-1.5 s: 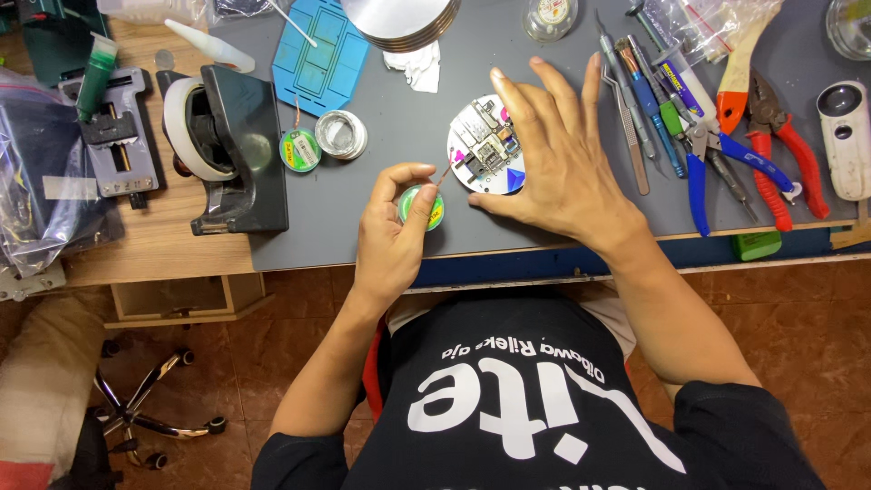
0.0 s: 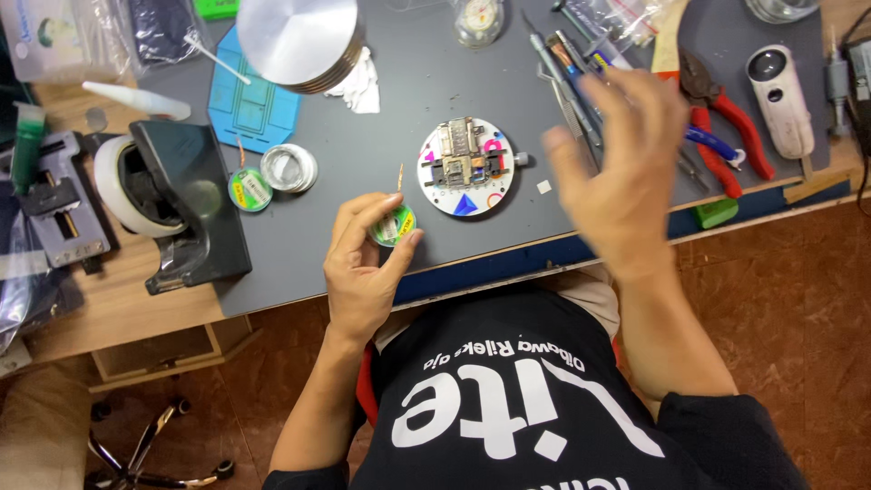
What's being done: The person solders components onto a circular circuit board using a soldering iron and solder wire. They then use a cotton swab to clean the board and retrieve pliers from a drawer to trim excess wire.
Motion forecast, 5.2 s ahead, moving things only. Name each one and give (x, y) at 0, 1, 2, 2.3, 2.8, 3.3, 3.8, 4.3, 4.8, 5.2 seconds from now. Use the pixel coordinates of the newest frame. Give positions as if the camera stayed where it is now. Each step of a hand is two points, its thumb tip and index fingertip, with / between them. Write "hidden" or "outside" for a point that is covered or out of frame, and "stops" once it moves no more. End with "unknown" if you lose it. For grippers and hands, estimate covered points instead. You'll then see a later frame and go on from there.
green spool of desoldering wick: (392, 225) (460, 237) (461, 219) (459, 218) (456, 216) (457, 215) (456, 215) (462, 214) stops
flux syringe with purple label and metal plunger: (603, 49) (599, 45) (539, 133) (526, 135) (525, 134) (530, 140) (526, 141) (587, 111) (549, 99) (562, 127)
left hand: (416, 232)/(399, 198) (448, 245)/(461, 230) (452, 227)/(458, 211) (450, 226)/(457, 210) (447, 229)/(454, 210) (450, 227)/(456, 210) (449, 227)/(454, 209) (451, 227)/(457, 208) (459, 225)/(468, 208) (459, 226)/(470, 214)
right hand: (555, 129)/(587, 85) (597, 58)/(607, 25) (611, 97)/(556, 161) (588, 96)/(541, 157) (578, 94)/(540, 157) (576, 106)/(542, 162) (568, 109)/(536, 164) (736, 101)/(621, 116) (545, 119)/(575, 72) outside

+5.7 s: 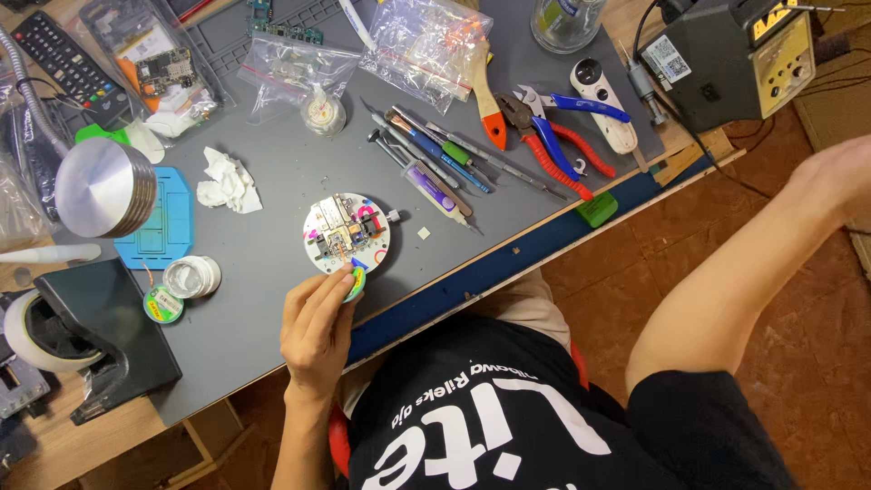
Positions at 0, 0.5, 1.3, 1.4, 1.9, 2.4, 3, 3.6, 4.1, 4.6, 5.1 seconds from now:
soldering iron with green and black handle: hidden (470, 266) (451, 246) (430, 263) (393, 286) stops
left hand: (358, 287)/(353, 273) (359, 283)/(355, 273) (342, 286)/(335, 276) stops

